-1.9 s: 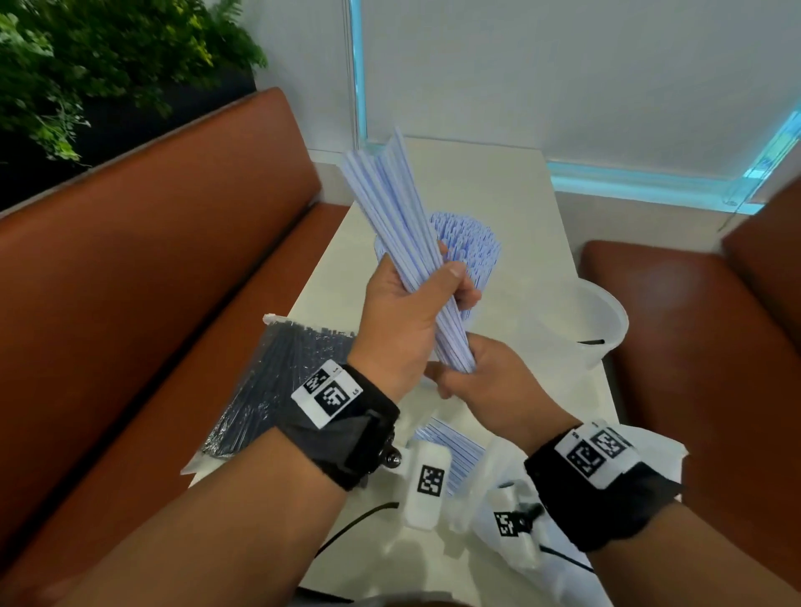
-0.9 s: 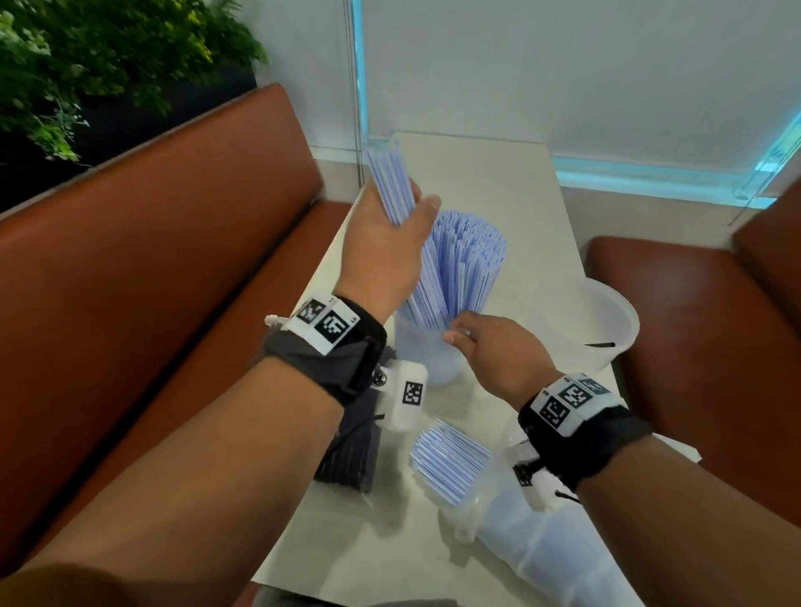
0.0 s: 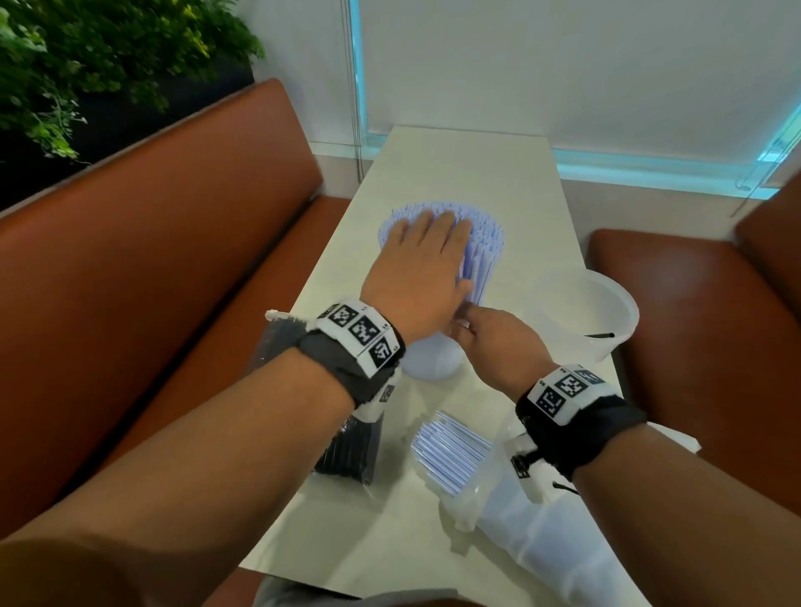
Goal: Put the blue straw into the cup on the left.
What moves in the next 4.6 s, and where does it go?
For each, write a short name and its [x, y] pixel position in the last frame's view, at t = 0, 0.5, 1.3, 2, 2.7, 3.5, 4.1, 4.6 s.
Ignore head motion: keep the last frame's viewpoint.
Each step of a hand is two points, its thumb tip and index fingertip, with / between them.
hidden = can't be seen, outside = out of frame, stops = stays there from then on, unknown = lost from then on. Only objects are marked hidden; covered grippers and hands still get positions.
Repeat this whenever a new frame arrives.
bundle of blue striped straws: hidden hidden hidden [405, 403] [416, 366] [404, 294] [409, 283] [380, 207]
translucent plastic straw bag: [541, 519] [541, 519] [520, 496] [527, 502] [522, 506] stops
left hand: [471, 269]/[461, 211] [455, 311]/[443, 306] [446, 454]/[459, 440] [389, 395]/[402, 393] [408, 370]/[409, 359] [435, 272]/[414, 270] [427, 256]/[421, 250] [389, 168]/[383, 164]
right hand: [447, 322]/[447, 324] [495, 381]/[552, 400] [489, 392]/[498, 404] [498, 397]/[492, 381] [524, 325]/[494, 330] [502, 342]/[460, 354] [430, 367]/[452, 376] [453, 327]/[454, 324]

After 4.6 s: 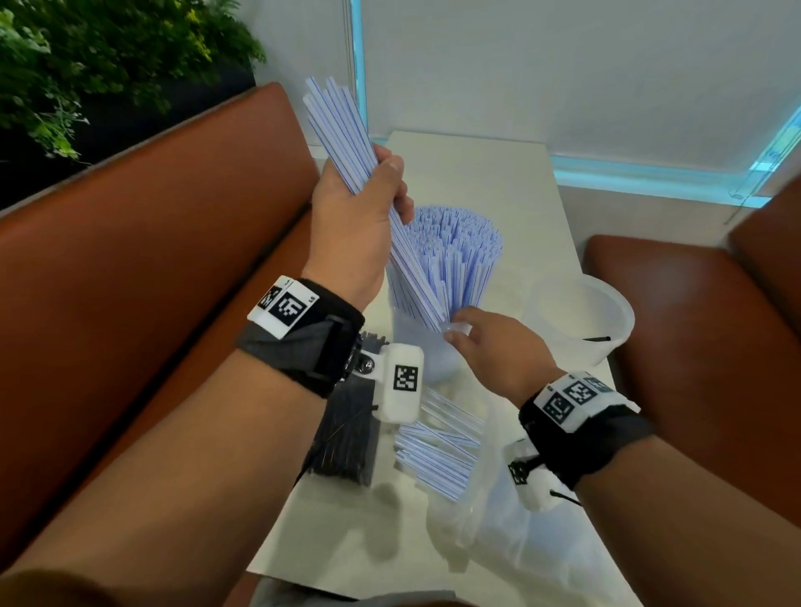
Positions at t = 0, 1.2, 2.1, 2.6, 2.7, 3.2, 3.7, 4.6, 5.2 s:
bundle of blue striped straws: hidden hidden hidden hidden hidden [406, 399] [389, 371] [424, 265] [432, 263]
translucent plastic straw bag: [526, 516] [526, 516] [520, 499] [523, 499] [525, 499] [525, 502] [522, 496] stops
left hand: [391, 172]/[386, 168] [469, 265]/[460, 225] [459, 461]/[469, 417] [473, 464]/[468, 447] [469, 459]/[468, 446] [397, 396]/[401, 394] [378, 374]/[371, 368] [453, 239]/[435, 235] [468, 269]/[454, 260]
right hand: [452, 330]/[453, 327] [450, 326]/[453, 332] [482, 401]/[506, 410] [499, 402]/[508, 416] [500, 403]/[510, 417] [507, 403]/[520, 415] [545, 323]/[511, 331] [519, 322]/[468, 337] [429, 366]/[445, 367]

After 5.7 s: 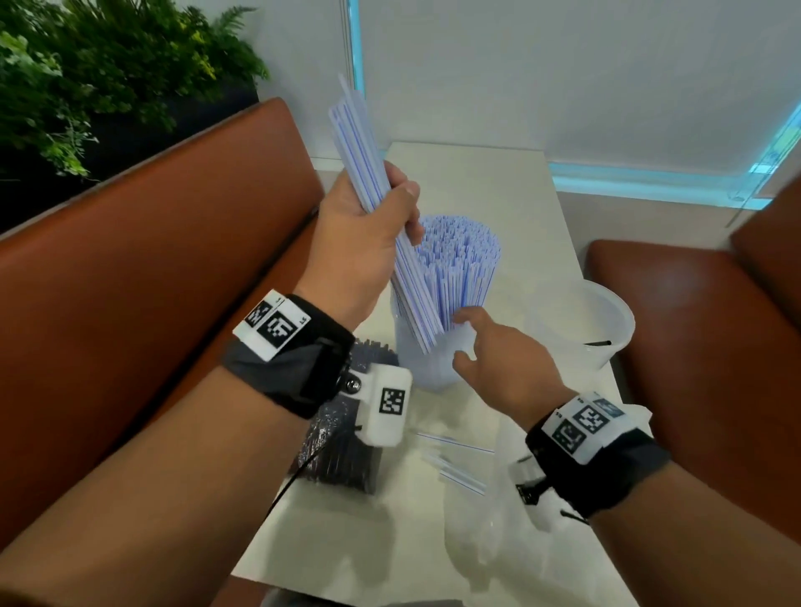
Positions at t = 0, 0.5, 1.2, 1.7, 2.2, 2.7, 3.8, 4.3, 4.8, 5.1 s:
bundle of blue striped straws: [387, 219] [406, 220] [420, 240] [423, 261] hidden hidden hidden hidden hidden hidden
small bunch of blue straws: [458, 471] [458, 471] [458, 471] [458, 471] [458, 471] [458, 471] [418, 415] [405, 394] [449, 279] [434, 266]
left hand: [407, 191]/[398, 193] [420, 185]/[412, 189] [440, 214]/[435, 219] [453, 199]/[395, 157] [484, 235]/[464, 184] [476, 286]/[463, 243] [432, 419]/[424, 414] [456, 397]/[447, 390] [481, 234]/[461, 296] [455, 231]/[458, 276]
right hand: [460, 352]/[459, 323] [448, 335]/[455, 338] [447, 334]/[456, 336] [448, 335]/[454, 335] [447, 334]/[452, 331] [472, 345]/[494, 339] [519, 418]/[517, 424] [503, 331]/[470, 354] [521, 320]/[452, 340] [453, 364]/[460, 380]

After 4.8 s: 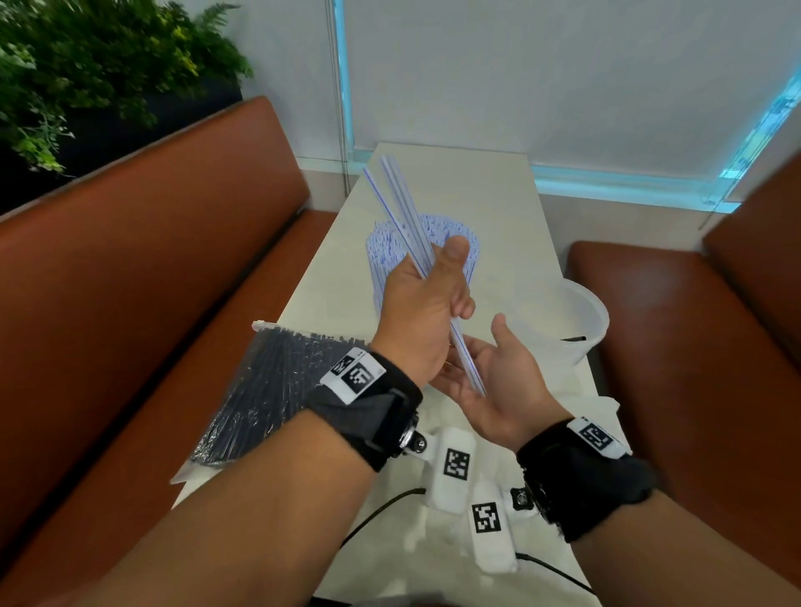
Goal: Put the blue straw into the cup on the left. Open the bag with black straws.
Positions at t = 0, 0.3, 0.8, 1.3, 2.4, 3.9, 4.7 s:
small bunch of blue straws: [428, 275] [412, 263] [392, 237] [421, 268] hidden hidden hidden
translucent plastic straw bag: [507, 488] [507, 488] [507, 488] [507, 488] [507, 488] [460, 449] [484, 485]
left hand: [458, 231]/[440, 292] [434, 229]/[437, 272] [412, 230]/[392, 260] [436, 276]/[407, 282] [463, 284]/[459, 232] [438, 392]/[436, 396] [395, 416]/[396, 415]
right hand: [500, 316]/[434, 336] [433, 359]/[441, 375] [433, 353]/[438, 327] [438, 327]/[441, 334] [444, 323]/[444, 330] [460, 362]/[476, 378] [545, 342]/[552, 346]

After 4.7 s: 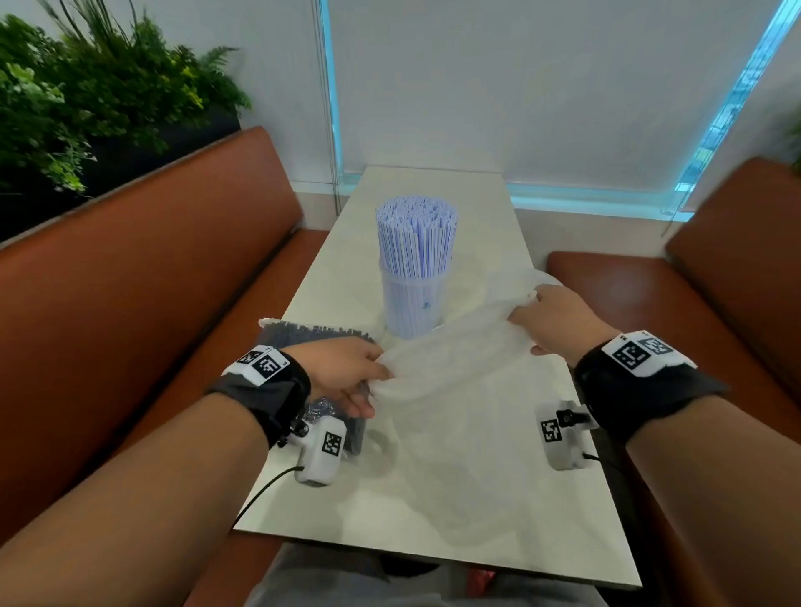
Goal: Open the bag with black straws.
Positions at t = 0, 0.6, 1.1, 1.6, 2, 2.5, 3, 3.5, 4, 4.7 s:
translucent plastic straw bag: [463, 400] [467, 378] [462, 411] [475, 411] [468, 412] [463, 381] [464, 338] [464, 359] [448, 357] [481, 426]
left hand: [392, 379]/[393, 382] [395, 332]/[403, 329] [385, 343]/[364, 342] [379, 319]/[372, 316] [354, 271]/[352, 276] [407, 350]/[406, 341] [383, 333]/[395, 332] [364, 328]/[378, 314] [367, 324]/[358, 310] [440, 426]/[437, 376]
right hand: [514, 312]/[520, 316] [523, 275]/[518, 294] [527, 374]/[529, 365] [517, 349]/[520, 343] [512, 336]/[516, 346] [544, 279]/[535, 272] [523, 309]/[512, 305] [537, 341]/[527, 334] [515, 323]/[501, 335] [518, 421]/[553, 389]

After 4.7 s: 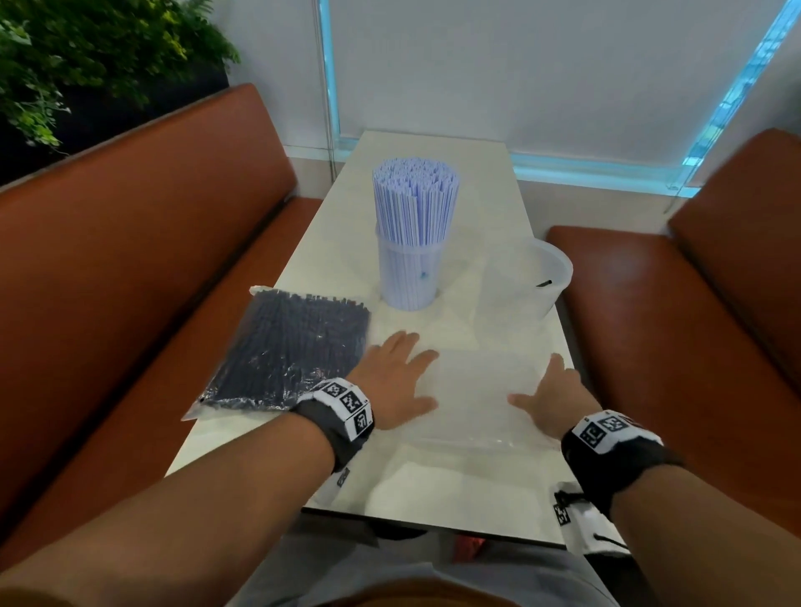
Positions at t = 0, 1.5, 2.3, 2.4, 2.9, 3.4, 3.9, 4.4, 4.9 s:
translucent plastic straw bag: [476, 398] [457, 443] stops
zip bag of black straws: [290, 352] [290, 352] [305, 296] [318, 276] [472, 372] [475, 369] [446, 378] [447, 367] [464, 367]
left hand: [435, 397]/[433, 347] [388, 337]/[381, 320] [296, 282]/[265, 276] [309, 262]/[276, 255] [420, 289]/[395, 262] [380, 261]/[395, 256] [369, 271]/[384, 269] [346, 260]/[360, 266] [352, 257]/[364, 259]
right hand: [514, 393]/[550, 362] [396, 355]/[414, 334] [325, 308]/[347, 301] [337, 277]/[361, 268] [533, 311]/[552, 287] [559, 285]/[582, 277] [383, 269]/[381, 273] [465, 281]/[460, 281] [576, 285]/[576, 296]

